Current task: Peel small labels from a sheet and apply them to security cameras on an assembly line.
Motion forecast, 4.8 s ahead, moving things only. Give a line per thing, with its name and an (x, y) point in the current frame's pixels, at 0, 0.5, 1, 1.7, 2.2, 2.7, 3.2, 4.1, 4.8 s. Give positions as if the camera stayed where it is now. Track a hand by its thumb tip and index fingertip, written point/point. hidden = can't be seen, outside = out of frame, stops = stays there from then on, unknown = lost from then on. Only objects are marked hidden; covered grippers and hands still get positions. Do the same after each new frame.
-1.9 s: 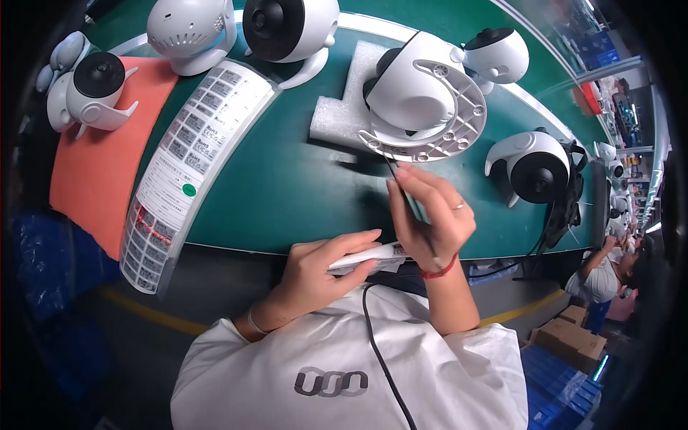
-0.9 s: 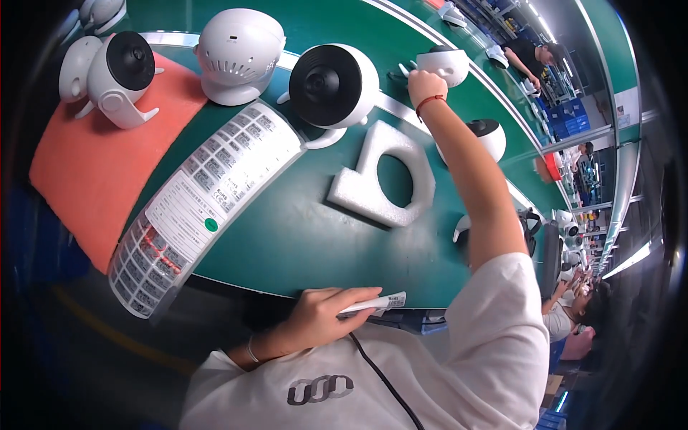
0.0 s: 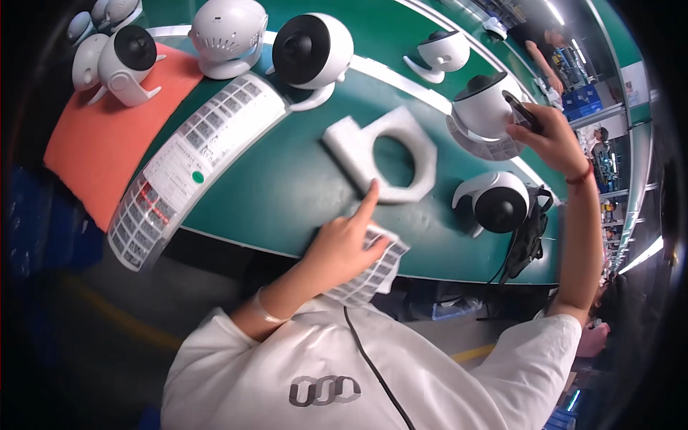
small label sheet: (371, 269) (377, 270) (374, 271) (364, 268) (369, 285) (370, 281) (368, 273) (366, 266) (357, 270)
black tweezers: (521, 111) (488, 160) (431, 286) (471, 270) (430, 281) (422, 276) (466, 265) (446, 282) (418, 248)
white security camera: (486, 109) (440, 151) (432, 150) stops
small printed label: hidden hidden hidden hidden hidden hidden hidden (402, 251) (404, 183)
left hand: (384, 244)/(374, 181) (374, 258)/(367, 251) (377, 264)/(373, 257) (362, 245)/(357, 233) (368, 267)/(364, 239) (367, 265)/(363, 232) (363, 259)/(360, 222) (361, 254)/(362, 212) (351, 258)/(353, 209)
right hand: (508, 129)/(513, 124) (456, 190)/(471, 155) (401, 269)/(408, 263) (452, 250)/(442, 257) (409, 275)/(416, 262) (394, 269)/(400, 267) (449, 242)/(436, 241) (421, 275)/(426, 262) (409, 229)/(411, 207)

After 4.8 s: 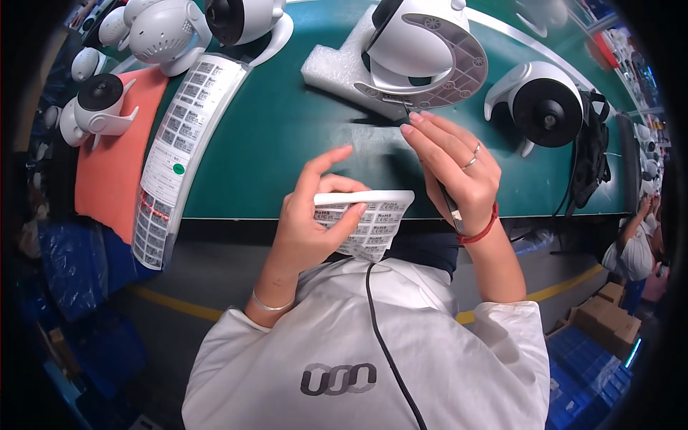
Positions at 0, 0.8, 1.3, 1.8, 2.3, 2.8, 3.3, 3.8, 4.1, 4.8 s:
small label sheet: (368, 221) (370, 222) (367, 230) (372, 227) (377, 227) (377, 220) (335, 201) (392, 199) (412, 213) (418, 216)
black tweezers: (439, 181) (424, 159) (469, 50) outside (545, 193) (527, 98) outside (478, 36) (473, 208) (482, 200)
white foam ring holder: (346, 71) (346, 71) (346, 71) (346, 71) (346, 71) (346, 71) (303, 72) (382, 69) stops
white security camera: (419, 45) (419, 45) (415, 37) outside (566, 16) stops
white security camera: (541, 106) (541, 106) (541, 106) (541, 106) (541, 106) (499, 37) outside (449, 36) (454, 42) (454, 42)
left hand: (360, 208)/(344, 149) (361, 208)/(351, 155) (361, 217)/(359, 171) (368, 217)/(368, 180) (364, 218)/(367, 185) (366, 210)/(361, 173) (338, 152)/(302, 89) (393, 167)/(368, 121) (406, 193)/(389, 187) (406, 195)/(400, 170)
right hand: (425, 157)/(412, 128) (414, 137)/(409, 117) (459, 67)/(470, 37) outside (555, 194)/(543, 172) (529, 96)/(529, 85) (446, 7)/outside (473, 47)/(471, 23) (445, 205)/(449, 171) (448, 204)/(449, 189)

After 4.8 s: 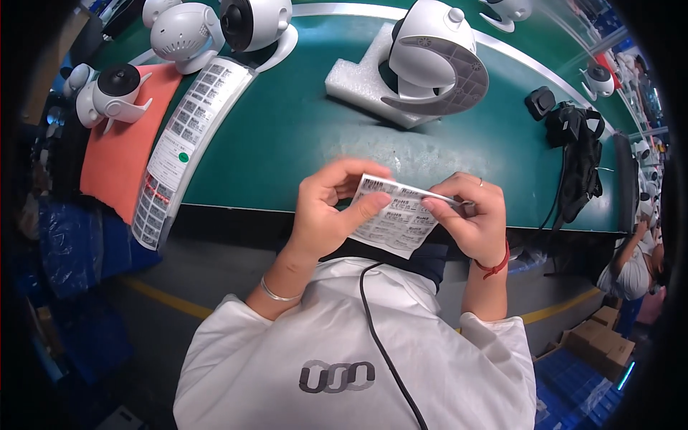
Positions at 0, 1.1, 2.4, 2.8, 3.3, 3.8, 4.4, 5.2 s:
small label sheet: (396, 216) (393, 221) (396, 218) (396, 217) (396, 221) (401, 213) (394, 194) (402, 214)
black tweezers: (460, 205) (471, 231) (467, 171) (447, 163) (471, 74) (503, 22) (494, 4) (470, 230)
white security camera: (432, 54) (432, 54) (432, 54) (432, 54) (433, 49) (523, 6) (527, 11) (545, 31)
white security camera: hidden hidden hidden hidden outside outside outside (417, 63)
small printed label: hidden (389, 190) (416, 114) (417, 110) hidden hidden hidden hidden
left hand: (385, 195)/(381, 172) (396, 196)/(377, 144) (383, 199)/(385, 169) (383, 198)/(386, 169) (384, 206)/(389, 180) (392, 207)/(395, 187) (372, 179)/(370, 155) (391, 193)/(385, 183)
right hand: (427, 207)/(427, 193) (432, 219)/(438, 205) (447, 151)/(447, 138) (435, 145)/(436, 131) (466, 88)/(476, 72) (511, 27)/(513, 22) (483, 9)/(496, 8) (420, 219)/(429, 174)

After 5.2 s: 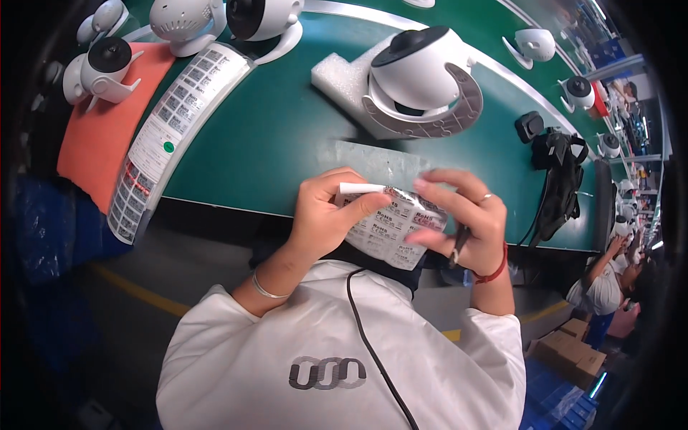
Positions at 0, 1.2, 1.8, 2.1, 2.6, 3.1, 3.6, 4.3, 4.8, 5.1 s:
small label sheet: (393, 224) (376, 223) (353, 223) (348, 226) (349, 226) (335, 225) (322, 225) (328, 223) (332, 220) (334, 217)
black tweezers: (460, 243) (456, 258) (424, 208) (414, 195) (442, 177) (400, 191) (472, 96) (442, 63) (518, 63) (557, 52)
white security camera: (421, 75) (421, 75) (421, 75) (421, 75) (421, 75) (421, 75) (414, 67) outside stops
white security camera: outside outside outside outside outside outside outside outside (533, 32) (548, 39)
small printed label: hidden (392, 196) (393, 132) (388, 124) (385, 122) (385, 122) hidden hidden hidden hidden
left hand: (383, 202)/(376, 191) (379, 203)/(378, 172) (353, 205)/(348, 163) (348, 208)/(347, 169) (348, 209)/(346, 170) (328, 210)/(326, 177) (324, 207)/(322, 178) (322, 211)/(316, 189) (315, 211)/(305, 191) (317, 207)/(308, 190)
right hand: (411, 230)/(424, 187) (413, 242)/(424, 216) (410, 185)/(407, 161) (404, 171)/(400, 145) (402, 157)/(412, 138) (389, 155)/(392, 139) (453, 111)/(468, 94) (451, 54)/(453, 50) (517, 70)/(516, 51) (547, 53)/(556, 58)

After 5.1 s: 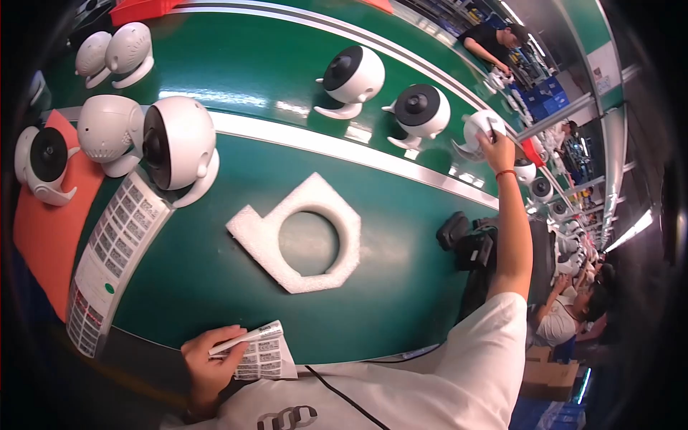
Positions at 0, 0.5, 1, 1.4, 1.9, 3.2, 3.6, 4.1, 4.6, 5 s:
small label sheet: (261, 353) (265, 354) (261, 357) (265, 356) (264, 355) (276, 354) (278, 359) (272, 365) (252, 355) (253, 356)
black tweezers: (491, 132) (415, 266) (425, 148) (439, 139) (392, 252) (393, 344) (388, 383) (381, 357) (326, 343) (335, 337)
white security camera: (483, 131) (362, 225) (326, 234) stops
white security camera: (420, 112) (420, 112) (438, 120) (456, 129) (424, 208) (420, 248) stops
small printed label: hidden hidden hidden hidden hidden hidden (307, 335) (334, 322) (296, 285) (292, 283)
left hand: (246, 343)/(236, 331) (253, 337)/(245, 324) (251, 340)/(242, 330) (253, 339)/(244, 329) (255, 340)/(248, 325) (270, 339)/(258, 315) (273, 347)/(259, 321) (262, 353)/(254, 328) (241, 342)/(229, 311) (242, 343)/(232, 314)
right hand: (480, 135)/(490, 137) (395, 256)/(403, 240) (426, 159)/(421, 145) (440, 147)/(444, 147) (409, 247)/(409, 238) (375, 332)/(376, 331) (354, 374)/(367, 361) (356, 349)/(363, 349) (307, 316)/(315, 314) (309, 310)/(318, 305)

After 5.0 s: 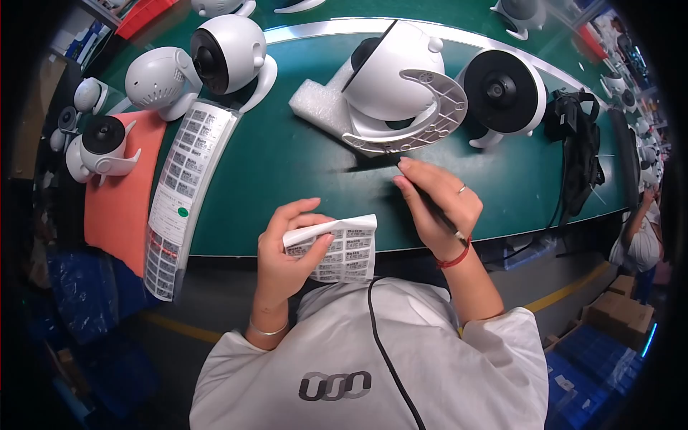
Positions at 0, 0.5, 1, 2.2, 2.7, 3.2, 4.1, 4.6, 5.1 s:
small label sheet: (342, 249) (337, 250) (321, 207) (326, 216) (345, 273) (312, 281) (313, 262) (295, 286) (295, 271)
black tweezers: (432, 205) (445, 191) (480, 186) (469, 194) (446, 257) hidden hidden hidden hidden
white security camera: hidden hidden outside outside outside outside (35, 198) (92, 214) (81, 214)
small printed label: (374, 146) hidden hidden (361, 149) (376, 194) (308, 202) (289, 186) (290, 199) (269, 227)
left hand: (328, 236)/(314, 202) (330, 221)/(326, 180) (368, 142)/(343, 144) (374, 156)/(345, 148) (370, 200)/(361, 212) (305, 215)/(312, 214) (287, 203)/(297, 200) (287, 215)/(293, 211) (262, 237)/(274, 239)
right hand: (399, 179)/(407, 165) (410, 174)/(410, 164) (451, 163)/(449, 156) (442, 163)/(442, 160) (422, 210)/(428, 197) outside unknown

